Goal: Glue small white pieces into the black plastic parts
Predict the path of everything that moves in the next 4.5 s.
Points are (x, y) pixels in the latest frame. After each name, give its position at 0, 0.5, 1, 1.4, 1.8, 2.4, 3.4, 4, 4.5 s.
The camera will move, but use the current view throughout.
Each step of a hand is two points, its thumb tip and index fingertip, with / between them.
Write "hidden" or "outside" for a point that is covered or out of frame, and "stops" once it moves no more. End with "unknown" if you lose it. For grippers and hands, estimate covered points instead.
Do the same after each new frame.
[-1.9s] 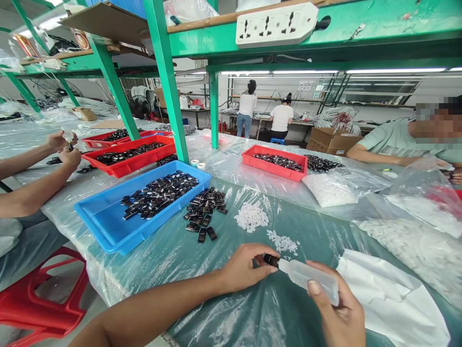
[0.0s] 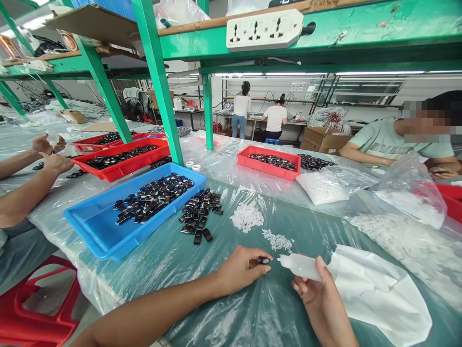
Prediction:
translucent glue bottle: (303, 266) (301, 271) (301, 274) (308, 262) (322, 249) (322, 260) (302, 268) (301, 274) (313, 261)
left hand: (271, 269)/(274, 264) (276, 278)/(272, 266) (276, 277)/(272, 265) (276, 273)/(275, 260) (274, 274)/(277, 263) (277, 283)/(273, 270) (275, 272)/(266, 260) stops
right hand: (314, 258)/(300, 257) (306, 264)/(299, 259) (301, 271)/(301, 262) (321, 263)/(309, 252) (323, 256)/(324, 245) (330, 258)/(320, 259) (309, 262)/(297, 259) (302, 270)/(299, 263) (318, 265)/(311, 250)

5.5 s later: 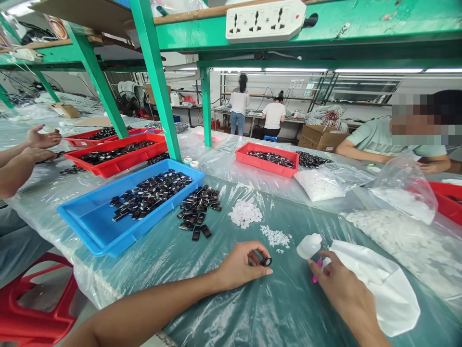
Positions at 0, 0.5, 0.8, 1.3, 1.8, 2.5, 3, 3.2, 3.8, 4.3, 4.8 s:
pink-handled needle tool: (318, 270) (324, 263) (352, 248) (332, 278) (317, 271) (308, 283) (307, 291) (306, 294) (348, 256) (321, 268) (321, 268)
black plastic part: (264, 260) (264, 260) (264, 259) (265, 261) (266, 263) (265, 261) (265, 258) (265, 257) (265, 261) (270, 275) (275, 303)
left hand: (274, 273)/(270, 261) (273, 272)/(270, 262) (272, 268)/(270, 262) (272, 270)/(271, 262) (272, 271)/(272, 264) (270, 268)/(272, 263) (271, 264)/(272, 259) (272, 265)/(272, 259) (272, 269)/(274, 264) (275, 287)/(277, 279) (276, 316)/(284, 307)
right hand: (314, 260)/(317, 255) (321, 262)/(313, 258) (351, 253)/(346, 244) (321, 279)/(318, 265) (321, 271)/(308, 268) (307, 287)/(296, 278) unknown

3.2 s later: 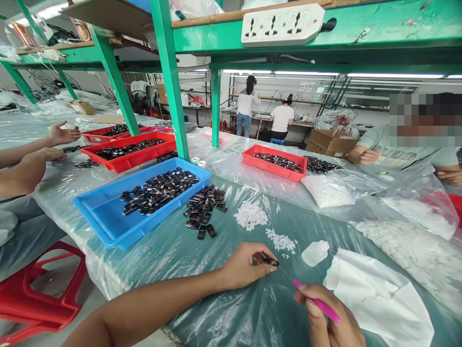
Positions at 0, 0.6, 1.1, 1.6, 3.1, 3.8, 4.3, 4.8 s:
pink-handled needle tool: (317, 302) (360, 266) (339, 276) stops
black plastic part: (272, 261) (272, 265) (276, 280) (281, 308) (271, 254) stops
left hand: (279, 269)/(279, 264) (279, 273)/(280, 269) (281, 292)/(284, 284) (282, 321)/(290, 313) (273, 261)/(269, 274) (274, 257)/(275, 262) (278, 264)/(281, 269) (276, 260)/(279, 271)
right hand: (313, 302)/(301, 292) (356, 271)/(350, 259) (309, 263)/(305, 246) (256, 222)/(255, 220) (281, 265)/(278, 249) (283, 257)/(279, 253) (286, 260)/(285, 252) (283, 265)/(282, 253)

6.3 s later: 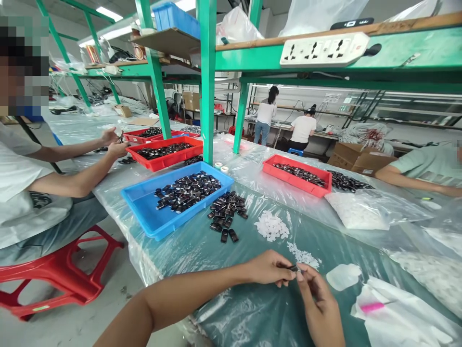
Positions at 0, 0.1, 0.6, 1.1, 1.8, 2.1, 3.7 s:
left hand: (306, 281)/(303, 287) (303, 277)/(301, 279) (239, 193)/(237, 186) (184, 298)/(197, 270) (180, 298)/(197, 275) (180, 298)/(195, 274) unknown
right hand: (299, 276)/(299, 266) (300, 277)/(302, 265) (304, 286)/(296, 273) (297, 299)/(284, 284) (286, 317)/(267, 309) (287, 315)/(269, 300) unknown

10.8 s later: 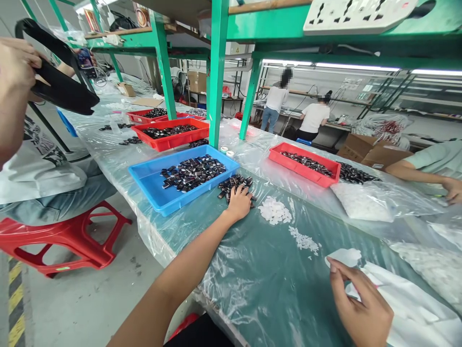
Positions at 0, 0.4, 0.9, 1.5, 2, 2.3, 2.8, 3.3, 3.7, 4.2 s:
black plastic part: hidden hidden (273, 199) (278, 214) (254, 205) (253, 207) (253, 207) hidden hidden hidden
black plastic part: hidden hidden hidden hidden hidden hidden hidden (271, 193) (279, 203) (281, 205)
left hand: (250, 201)/(254, 196) (255, 198)/(256, 197) (272, 197)/(275, 201) (277, 216)/(279, 214) (259, 203)/(258, 206) (247, 193)/(247, 189) (249, 196)/(252, 194) (271, 198)/(270, 190) (276, 203)/(277, 200) (281, 211)/(281, 204)
right hand: (335, 271)/(330, 263) (329, 274)/(324, 264) (320, 282)/(314, 271) unknown

